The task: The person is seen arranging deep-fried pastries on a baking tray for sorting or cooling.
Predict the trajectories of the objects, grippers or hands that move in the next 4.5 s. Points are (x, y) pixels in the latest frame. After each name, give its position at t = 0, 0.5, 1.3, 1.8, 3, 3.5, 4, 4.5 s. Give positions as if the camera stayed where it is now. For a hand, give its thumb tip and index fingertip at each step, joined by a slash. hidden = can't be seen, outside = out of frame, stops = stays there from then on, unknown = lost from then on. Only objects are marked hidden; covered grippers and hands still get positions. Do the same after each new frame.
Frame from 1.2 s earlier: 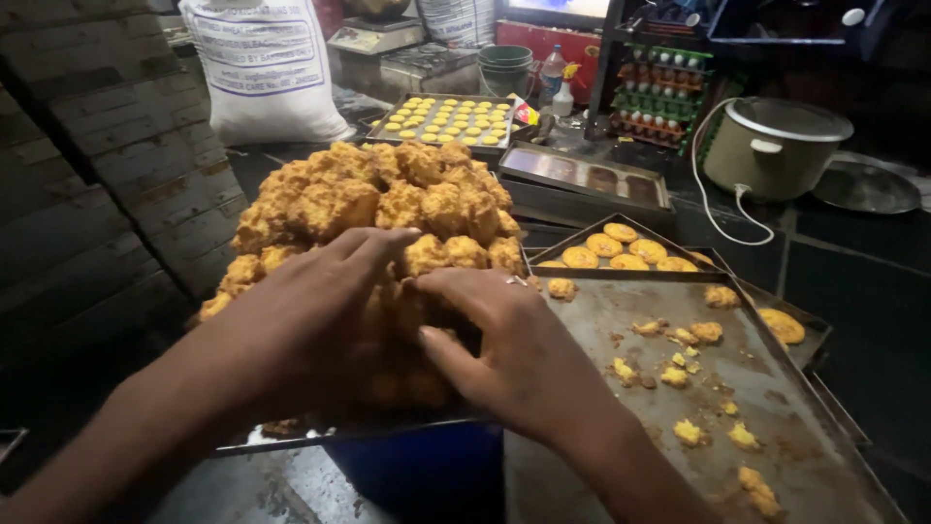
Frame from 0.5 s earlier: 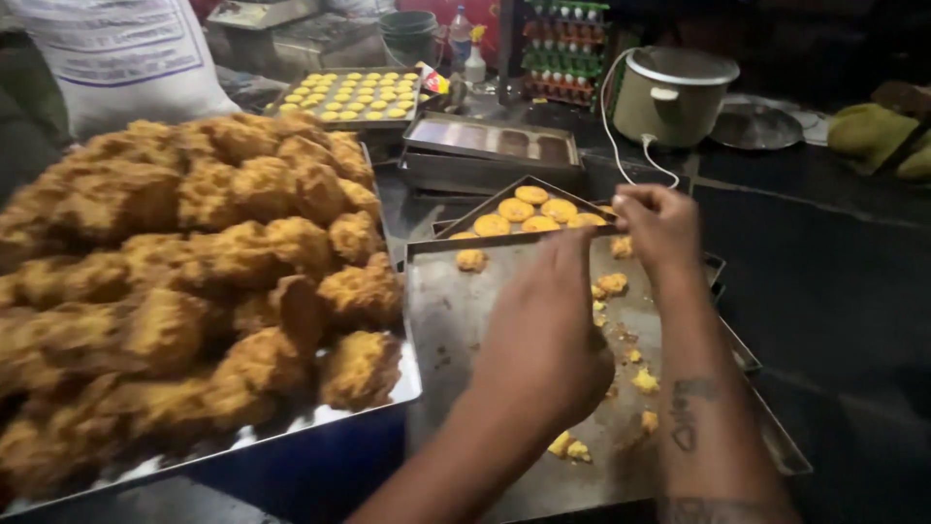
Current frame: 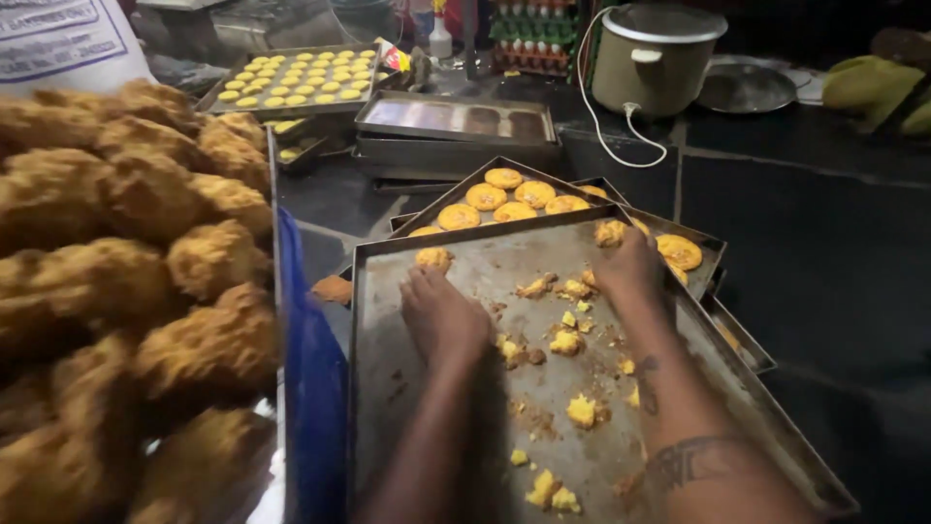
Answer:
small golden fried pastry: (433, 259) (438, 256) (442, 262) (446, 264) (486, 265) outside outside outside
small golden fried pastry: (611, 233) (603, 229) hidden hidden (576, 280) (501, 280) (446, 281) (351, 248)
left hand: (468, 299)/(433, 273) (455, 264)/(426, 245) (457, 258)/(421, 259) (462, 259)/(425, 256) (466, 380)/(352, 179) outside outside outside
right hand: (584, 245)/(619, 233) (584, 238)/(616, 217) (602, 249)/(610, 214) (597, 245)/(604, 236) (575, 258)/(567, 235) (510, 250)/(518, 228) (435, 252)/(455, 210) (324, 300)/(365, 208)

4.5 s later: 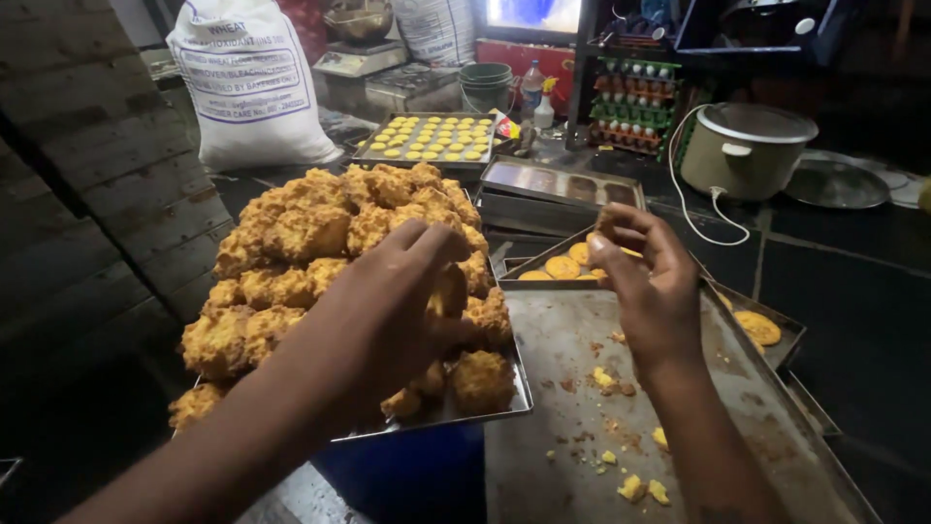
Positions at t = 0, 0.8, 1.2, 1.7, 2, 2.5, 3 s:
metal baking tray with crumbs: (640, 405) (640, 405) (640, 405) (639, 411) (628, 417) (707, 339) (890, 180)
small golden fried pastry: (448, 291) (469, 287) (440, 294) (449, 326) stops
small golden fried pastry: (610, 224) (494, 297) (486, 302) (486, 317) stops
left hand: (480, 334)/(463, 262) (448, 310)/(465, 296) (421, 353)/(423, 297) (594, 501)/(597, 459) (573, 490)/(548, 460) (601, 412)/(575, 398) (784, 376)/(704, 316)
right hand: (595, 244)/(606, 211) (468, 324)/(481, 257) (472, 338)/(460, 268) (738, 297)/(760, 289) (806, 451)/(830, 473) (923, 347)/outside outside

